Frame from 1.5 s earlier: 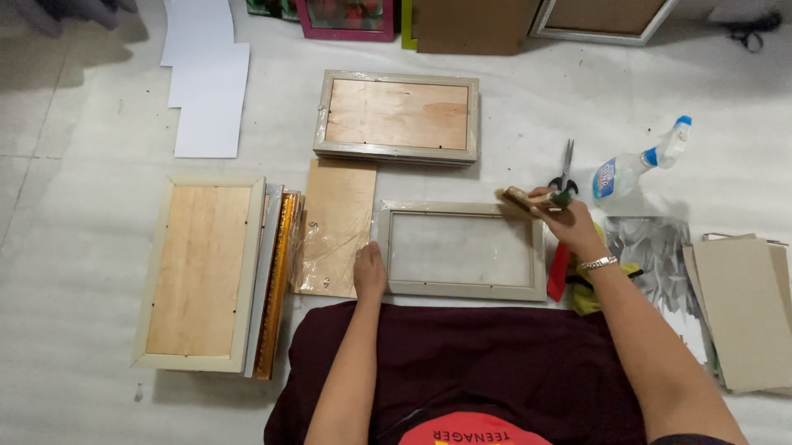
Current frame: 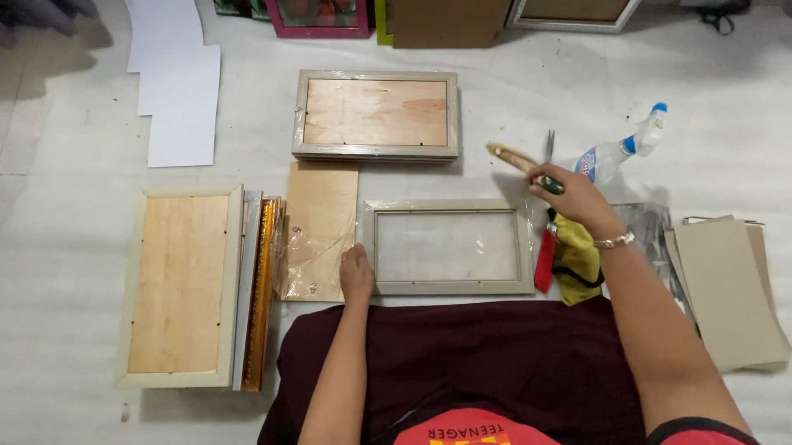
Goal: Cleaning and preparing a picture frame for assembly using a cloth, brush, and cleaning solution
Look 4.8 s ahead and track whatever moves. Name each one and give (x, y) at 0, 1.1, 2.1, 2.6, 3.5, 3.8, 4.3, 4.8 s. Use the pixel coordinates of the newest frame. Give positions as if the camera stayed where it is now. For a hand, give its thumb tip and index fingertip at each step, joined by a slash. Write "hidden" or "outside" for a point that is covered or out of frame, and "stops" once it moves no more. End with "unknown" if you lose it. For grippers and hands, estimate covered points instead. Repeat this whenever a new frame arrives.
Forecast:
wide wooden paintbrush with green handle tip: (523, 166) (512, 146) stops
clear spray bottle with blue nozzle: (611, 156) (611, 156) (560, 243) (532, 256) (566, 249) (593, 203) (600, 163) (601, 165)
left hand: (360, 247)/(362, 250) (368, 250)/(362, 247) (374, 262)/(363, 248) stops
right hand: (529, 191)/(529, 177) (607, 152)/(643, 162) (521, 218)/(530, 226) (482, 244)/(496, 238) (530, 229)/(547, 222) (597, 168)/(623, 154) (595, 172)/(623, 163) (579, 237)/(599, 238)

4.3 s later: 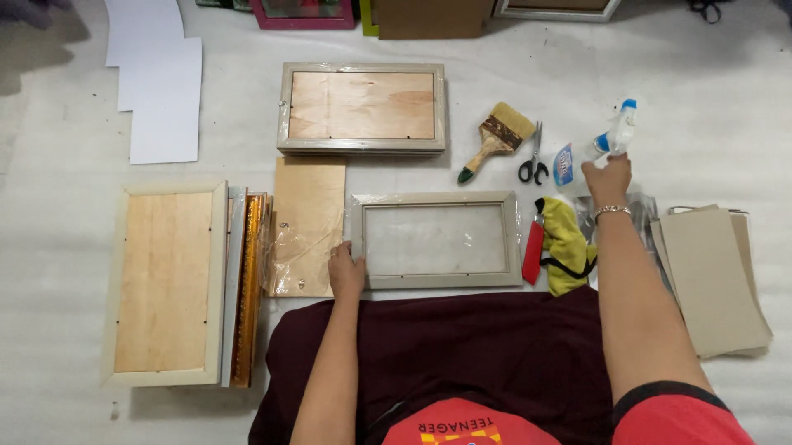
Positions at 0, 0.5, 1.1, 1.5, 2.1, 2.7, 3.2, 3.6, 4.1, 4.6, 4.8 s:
yellow cloth with black trim: (566, 247) (570, 250) (603, 272) (477, 320) (452, 322) (450, 321) (431, 322) (470, 280) (469, 264) (385, 270) (367, 270)
left hand: (363, 261)/(350, 245) (363, 260)/(351, 244) (377, 257)/(364, 238) (452, 274)/(446, 242) (421, 261)/(417, 261) (403, 261)/(400, 253) (476, 313)/(464, 283) (380, 270)/(374, 260) (368, 279)/(354, 273) stops
right hand: (582, 164)/(610, 154) (567, 229)/(587, 229) (575, 224)/(583, 211) (463, 272)/(457, 243) (451, 265)/(464, 249) (465, 277)/(466, 262) (447, 269)/(451, 249) (473, 272)/(473, 238) (497, 251)/(481, 242) (402, 259)/(394, 254) (378, 257)/(370, 259)

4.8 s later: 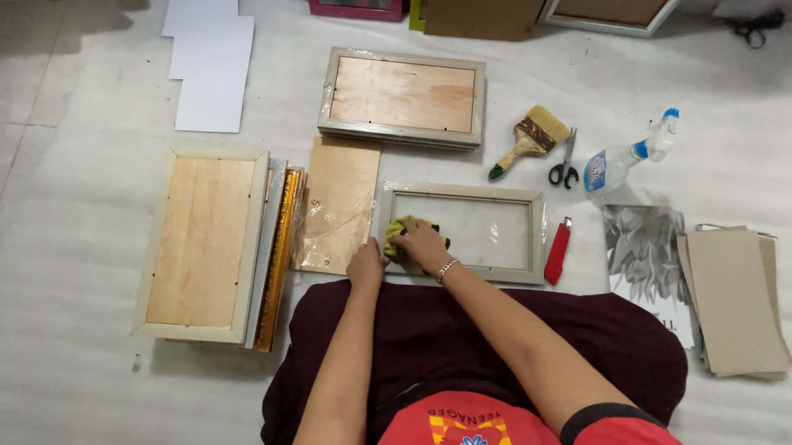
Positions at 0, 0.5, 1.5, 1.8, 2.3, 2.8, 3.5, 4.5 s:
yellow cloth with black trim: (406, 240) (516, 247) (422, 216) (483, 216) (494, 222) (410, 206) (518, 222) (410, 210)
left hand: (386, 261)/(375, 254) (385, 260)/(375, 256) (387, 262)/(378, 228) stops
right hand: (401, 240)/(393, 242) (518, 249)/(511, 248) (412, 222)/(406, 222) (482, 222)/(472, 221) (494, 230)/(482, 223) (402, 216)/(390, 209) (509, 227)/(511, 207) (398, 226)/(397, 199)

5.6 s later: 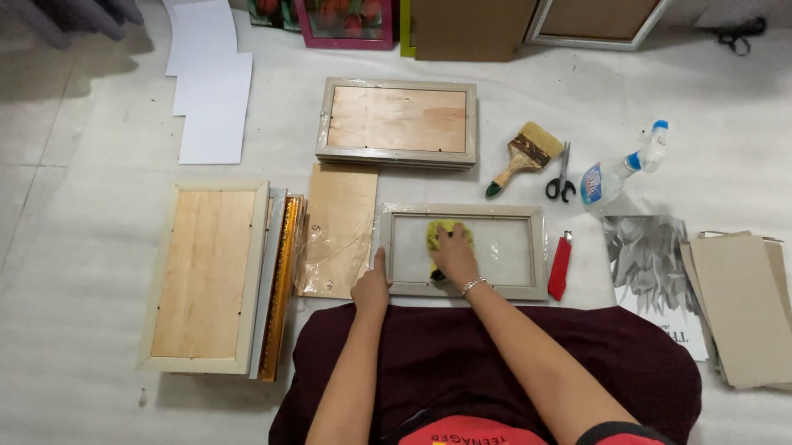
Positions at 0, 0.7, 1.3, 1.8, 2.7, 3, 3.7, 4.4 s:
yellow cloth with black trim: (447, 242) (516, 251) (412, 257) (483, 257) (408, 258) (427, 255) (505, 257) (413, 258)
right hand: (437, 252)/(441, 228) (518, 259)/(504, 244) (408, 263)/(401, 256) (480, 261)/(472, 262) (401, 265)/(397, 263) (421, 261)/(415, 261) (504, 260)/(495, 261) (411, 267)/(403, 264)

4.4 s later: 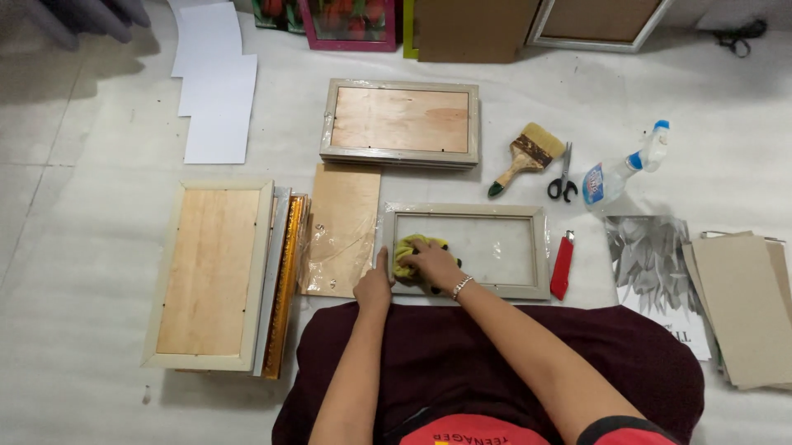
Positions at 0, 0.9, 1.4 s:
yellow cloth with black trim: (416, 258) (491, 255) (410, 259)
right hand: (414, 266)/(407, 264) (490, 262)/(480, 262) (408, 270)/(399, 266)

